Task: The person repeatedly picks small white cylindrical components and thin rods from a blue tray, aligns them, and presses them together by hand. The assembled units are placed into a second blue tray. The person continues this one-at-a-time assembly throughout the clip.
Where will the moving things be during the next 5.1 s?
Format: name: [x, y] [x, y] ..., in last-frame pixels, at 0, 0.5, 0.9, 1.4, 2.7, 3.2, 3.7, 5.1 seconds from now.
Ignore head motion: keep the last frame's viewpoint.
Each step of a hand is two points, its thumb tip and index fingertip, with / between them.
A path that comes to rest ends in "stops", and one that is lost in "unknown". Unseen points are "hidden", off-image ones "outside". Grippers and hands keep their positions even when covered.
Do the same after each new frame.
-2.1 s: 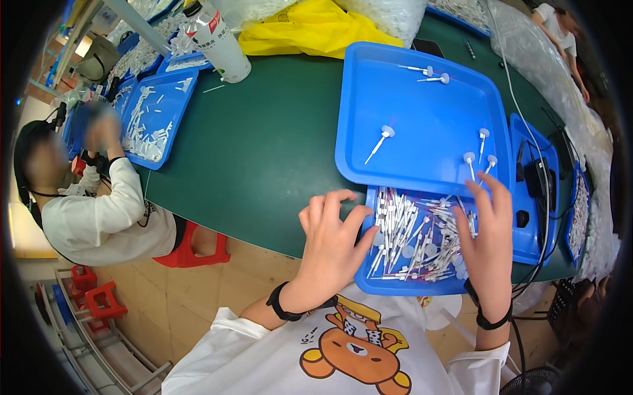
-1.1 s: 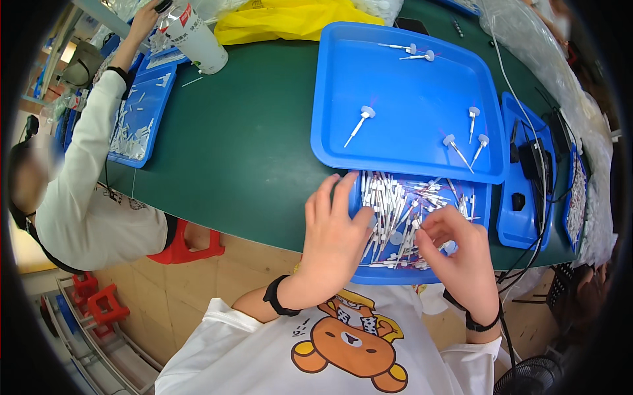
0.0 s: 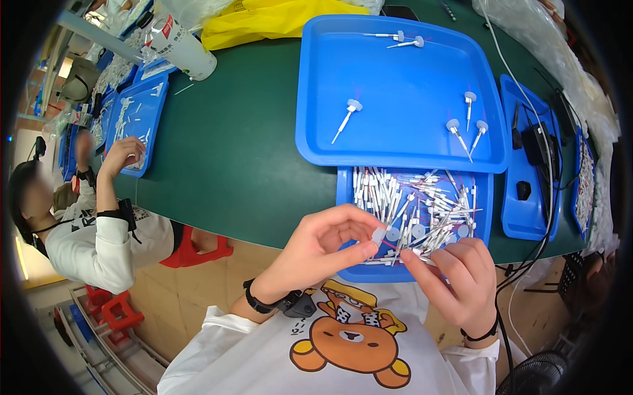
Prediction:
white rod with red wires: [425, 260] [407, 262] [401, 273] [437, 112] stops
round translucent white cap: [378, 236] [390, 254] [389, 268] [450, 102] stops
white rod with red wires: hidden hidden hidden hidden [448, 265] [450, 260] [438, 268] [432, 262]
left hand: [372, 254]/[382, 225] [382, 274]/[389, 243] [378, 278]/[387, 259] [364, 226]/[362, 217] [398, 269]/[408, 244] [402, 275]/[402, 239] [390, 283]/[394, 239] [392, 275]/[394, 239]
right hand: [426, 274]/[408, 252] [405, 270]/[411, 247] [398, 273]/[392, 271] [459, 172]/[467, 143] [434, 269]/[444, 254] [431, 270]/[442, 252] [439, 272]/[438, 253] [431, 278]/[435, 255]

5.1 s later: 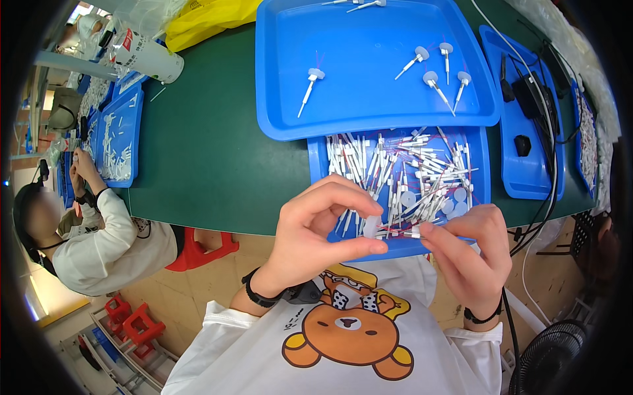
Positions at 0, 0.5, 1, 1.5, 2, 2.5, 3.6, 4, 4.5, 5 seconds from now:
white rod with red wires: [423, 233] [435, 239] [404, 248] [393, 237] [417, 104] stops
round translucent white cap: [372, 227] [373, 222] [384, 242] [378, 237] [440, 104] stops
white rod with red wires: hidden hidden hidden hidden hidden hidden [460, 211] [488, 273] hidden hidden
left hand: [379, 252]/[375, 211] [382, 246]/[377, 208] [390, 262]/[386, 232] [379, 252]/[379, 215] [351, 212]/[353, 197] [366, 212]/[363, 202] [369, 222]/[371, 214] [397, 203]/[405, 191] stops
right hand: [426, 252]/[424, 224] [427, 263]/[426, 231] [400, 254]/[406, 239] [399, 232]/[388, 232] [408, 183]/[409, 156] [396, 184]/[394, 165] [459, 223]/[466, 213] [479, 284]/[492, 271] outside outside

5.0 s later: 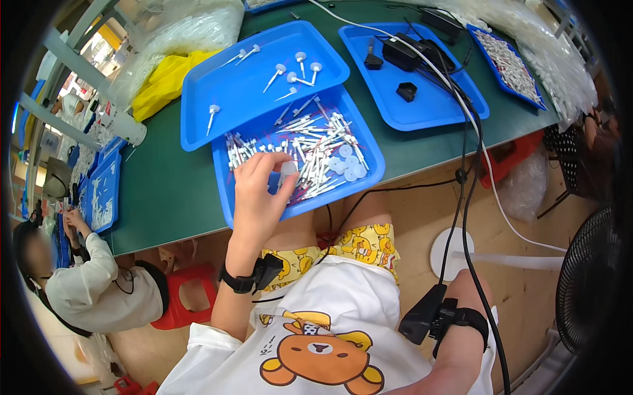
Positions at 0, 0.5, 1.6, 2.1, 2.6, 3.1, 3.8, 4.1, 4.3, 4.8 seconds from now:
white rod with red wires: hidden hidden hidden [299, 213] [300, 129] [301, 74] stops
round translucent white cap: [288, 168] [273, 195] [276, 198] [275, 213] [285, 131] [299, 62] stops
white rod with red wires: hidden hidden hidden hidden hidden hidden [368, 137] [366, 165] [357, 174] [331, 199]
round translucent white cap: hidden hidden hidden hidden hidden hidden hidden [330, 168] [295, 169] [282, 174]
left hand: [293, 177]/[287, 163] [279, 211]/[278, 182] [282, 217]/[277, 186] [281, 224]/[273, 201] [272, 211]/[256, 171] [290, 199]/[285, 185] [338, 182]/[341, 161] [326, 180]/[326, 155] [287, 174]/[301, 157] [269, 175]/[292, 166]
right hand: outside [327, 231]/[287, 195] [301, 211]/[275, 188] [292, 220]/[290, 212] [288, 130]/[290, 135] [309, 159]/[323, 151] [361, 144]/[360, 136] [363, 174]/[352, 158] [342, 192]/[315, 161] [315, 196]/[287, 168]

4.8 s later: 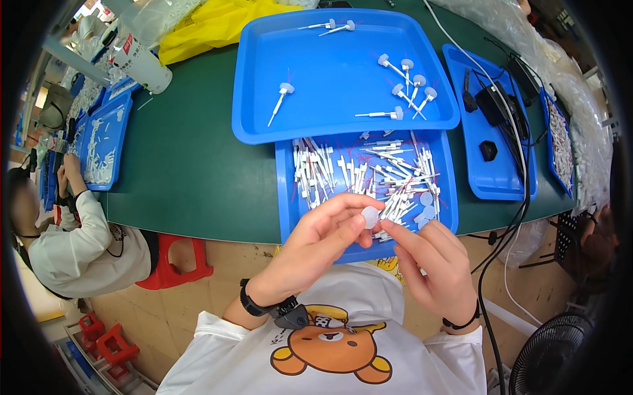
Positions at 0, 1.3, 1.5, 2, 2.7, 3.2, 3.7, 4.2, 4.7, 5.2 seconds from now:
white rod with red wires: [422, 269] hidden hidden [422, 264] [407, 253] [386, 262] [394, 194] [363, 71] stops
round translucent white cap: [370, 216] [371, 223] [372, 225] [372, 233] [379, 248] [372, 260] [380, 190] [382, 70] stops
white rod with red wires: hidden hidden hidden hidden hidden hidden hidden hidden [351, 208] [467, 210]
left hand: [359, 217]/[379, 206] [366, 235]/[377, 212] [367, 240]/[377, 212] [368, 247]/[377, 224] [372, 267]/[380, 233] [367, 277]/[371, 249] [351, 233]/[351, 186] [349, 228]/[351, 221] [336, 212]/[335, 209] [397, 226]/[403, 219]
right hand: [398, 249]/[388, 221] [403, 257]/[398, 233] [404, 258]/[397, 234] [395, 257]/[395, 237] [387, 262]/[395, 239] [381, 274]/[386, 257] [387, 195]/[383, 202] [377, 215]/[371, 208] [374, 225]/[369, 216] [463, 223]/[466, 199]

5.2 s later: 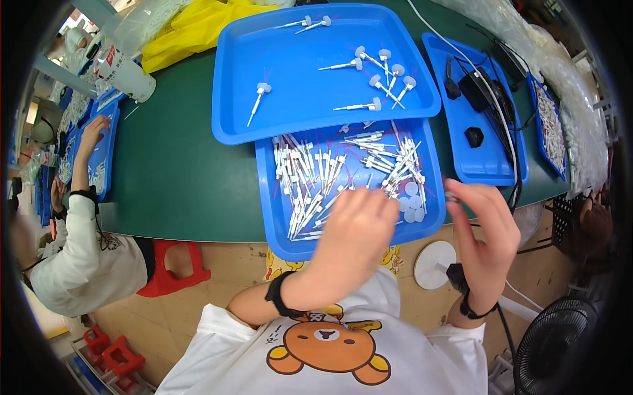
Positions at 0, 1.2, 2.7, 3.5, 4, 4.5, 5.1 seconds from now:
white rod with red wires: [452, 197] [433, 254] [404, 251] [405, 245] [369, 244] [361, 249] [348, 247]
round translucent white cap: hidden [349, 224] [334, 218] [342, 223] [350, 238] [349, 245] [336, 241]
left hand: [383, 218]/[388, 210] [341, 229]/[349, 205] [324, 220]/[332, 202] [335, 230]/[343, 210] [344, 253]/[351, 228] [346, 263]/[345, 245] [329, 250]/[331, 222]
right hand: [449, 211]/[449, 186] [414, 238]/[409, 213] [373, 256]/[347, 231] [377, 248]/[355, 224] [360, 254]/[369, 239] [359, 249]/[357, 270] [350, 242]/[346, 261]

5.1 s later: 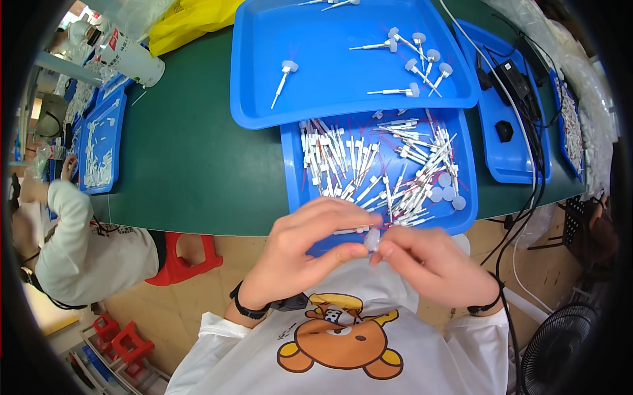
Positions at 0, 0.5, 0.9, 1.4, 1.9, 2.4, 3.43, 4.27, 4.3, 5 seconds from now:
white rod with red wires: [382, 245] [391, 74] stops
round translucent white cap: [372, 240] [378, 60] stops
white rod with red wires: hidden hidden hidden [479, 148] [492, 204] [480, 217] [449, 250] [411, 235] [410, 236] [421, 116]
round translucent white cap: hidden hidden hidden [437, 193] [440, 200] [386, 200] [393, 210] [393, 236] [392, 238] [407, 107]
left hand: [363, 248]/[367, 218] [332, 229]/[338, 214] [339, 230]/[344, 218] [401, 223]/[414, 207] [426, 214]/[436, 191] [358, 194]/[391, 198] [382, 224]/[389, 200] [385, 250]/[393, 223] [384, 251]/[393, 224] [323, 198]/[283, 144]
right hand: [387, 241]/[379, 259] [425, 140]/[428, 126] [412, 153]/[413, 146] [475, 159]/[482, 146] [483, 205]/[482, 188] [441, 251]/[420, 218] [431, 246]/[410, 210] [401, 248]/[415, 229] [400, 249]/[414, 232] [413, 130]/[417, 131]

